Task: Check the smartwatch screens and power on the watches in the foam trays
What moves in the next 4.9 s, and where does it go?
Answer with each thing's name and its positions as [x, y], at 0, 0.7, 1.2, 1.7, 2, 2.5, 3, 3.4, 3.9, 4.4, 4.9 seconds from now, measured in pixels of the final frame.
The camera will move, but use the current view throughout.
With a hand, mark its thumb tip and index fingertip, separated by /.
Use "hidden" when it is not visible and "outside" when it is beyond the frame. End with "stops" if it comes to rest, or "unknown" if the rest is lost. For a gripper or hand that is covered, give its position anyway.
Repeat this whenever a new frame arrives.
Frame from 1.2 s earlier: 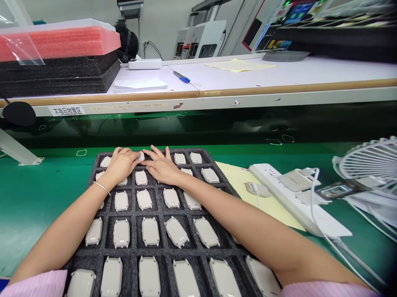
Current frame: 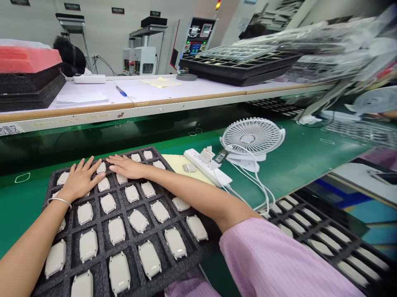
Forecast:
white magnetic charging cable: [239, 195] [239, 197] [262, 201] [321, 211] [265, 194] [277, 169] [168, 217] [118, 180] [133, 172] [141, 163] [141, 163]
long white magnetic charging cable: [264, 188] [268, 196] [312, 213] [272, 198] [249, 208] [273, 216] [263, 174] [259, 208] [217, 178] [233, 212] [257, 183]
left hand: [103, 174]/[100, 159] [101, 170]/[98, 158] [130, 190]/[136, 169] [137, 208]/[140, 192] [137, 208]/[139, 195] [136, 208]/[139, 195] [120, 212]/[126, 190] [63, 171]/[81, 175] [63, 176]/[62, 179] [74, 175]/[71, 177] [74, 181]/[69, 183]
right hand: [111, 167]/[105, 159] [187, 166]/[187, 165] [153, 206]/[143, 205] [339, 199]/[317, 194] [282, 182]/[276, 184] [305, 179]/[303, 181] [204, 215]/[199, 217] [139, 159]/[140, 165] [147, 142]/[147, 145] [214, 171]/[216, 175] [200, 173]/[208, 175]

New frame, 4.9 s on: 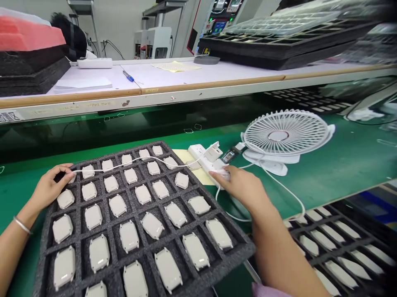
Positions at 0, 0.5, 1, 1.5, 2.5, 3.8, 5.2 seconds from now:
white magnetic charging cable: [146, 158] [144, 154] [141, 151] [142, 147] [145, 146] [150, 139] hidden
long white magnetic charging cable: [285, 190] [276, 189] [258, 171] [276, 182] [249, 174] [270, 181] [274, 190]
left hand: [76, 173]/[72, 175] [67, 175]/[65, 175] [66, 180]/[69, 183] [72, 176]/[72, 167] [64, 161]/[71, 167] [93, 176]/[94, 173] unknown
right hand: [212, 172]/[222, 175] [184, 158]/[180, 161] [160, 150]/[159, 151] [168, 150]/[165, 152] [156, 152]/[155, 151] [155, 145]/[155, 151] [137, 152]/[136, 158]

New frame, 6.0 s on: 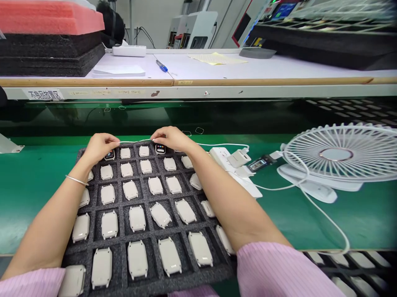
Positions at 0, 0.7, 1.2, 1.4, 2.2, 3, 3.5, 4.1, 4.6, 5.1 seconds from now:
white magnetic charging cable: [161, 138] [179, 136] [177, 138] [177, 138] [156, 120] [164, 145] [163, 146] [166, 144] stops
long white magnetic charging cable: [313, 205] [309, 206] [309, 205] [310, 206] [308, 204] [319, 207] [322, 207] [280, 192] [278, 191] [285, 191]
right hand: [155, 141]/[150, 143] [144, 151]/[143, 147] [140, 144]/[142, 150] [140, 144]/[143, 150] [166, 143]/[159, 143] [195, 163]/[190, 164] [191, 164]/[185, 161] [178, 154]/[183, 163] [182, 155]/[187, 164] [181, 154]/[187, 164]

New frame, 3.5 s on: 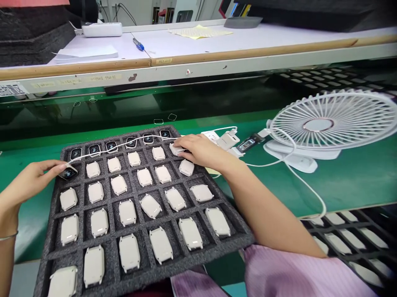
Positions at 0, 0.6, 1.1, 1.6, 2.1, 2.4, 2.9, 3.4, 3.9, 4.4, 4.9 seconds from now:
white magnetic charging cable: [149, 137] [150, 134] [153, 135] [152, 134] [153, 128] [156, 128] [152, 128] stops
long white magnetic charging cable: [301, 179] [263, 170] [261, 169] [267, 168] [294, 178] [296, 178] [294, 177] [296, 180] [302, 184] [296, 180] [293, 182]
left hand: [68, 166]/[68, 167] [76, 168]/[73, 177] [74, 165]/[74, 176] [76, 165]/[74, 175] [96, 170]/[94, 172] [97, 173]/[95, 169] [94, 162]/[94, 166] [98, 161]/[94, 169] [98, 162]/[95, 168] [95, 158]/[95, 160] [115, 168]/[116, 160]
right hand: [179, 152]/[173, 149] [165, 143]/[171, 151] [168, 143]/[175, 152] [168, 143]/[175, 152] [172, 138]/[167, 141] [156, 155]/[150, 156] [158, 155]/[153, 151] [143, 145]/[157, 153] [149, 146]/[155, 154] [152, 145]/[146, 148] [135, 166]/[132, 160]

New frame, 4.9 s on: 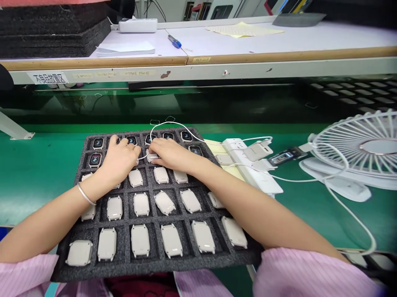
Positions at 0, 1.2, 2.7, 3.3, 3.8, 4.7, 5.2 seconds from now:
white magnetic charging cable: [179, 124] [180, 123] [171, 144] [167, 145] [169, 142] [166, 145] [168, 142]
long white magnetic charging cable: [341, 203] [325, 196] [336, 206] [345, 207] [347, 207] [287, 185] [296, 185]
left hand: [133, 161]/[135, 153] [135, 150]/[134, 159] [79, 146]/[79, 143] [92, 181]/[91, 171] [91, 173]/[90, 178] [96, 171]/[95, 180] [113, 182]/[113, 183]
right hand: [152, 161]/[150, 156] [152, 148]/[151, 155] [203, 176]/[204, 172] [200, 162]/[200, 169] [206, 162]/[196, 165] [178, 172]/[174, 169] [179, 165]/[174, 169]

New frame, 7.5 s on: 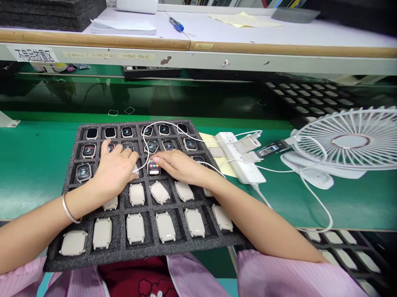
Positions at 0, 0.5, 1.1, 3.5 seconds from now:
long white magnetic charging cable: [310, 189] [309, 191] [306, 189] [321, 192]
beige smartwatch body: [133, 170] [131, 169] [132, 168] [133, 155]
beige smartwatch body: [154, 167] [154, 168] [154, 168] [158, 156]
left hand: [134, 173]/[134, 163] [134, 159]/[131, 167] [134, 159]/[128, 171] unknown
right hand: [152, 159]/[148, 166] [152, 158]/[152, 167] [154, 157]/[149, 161] [229, 183]/[223, 185]

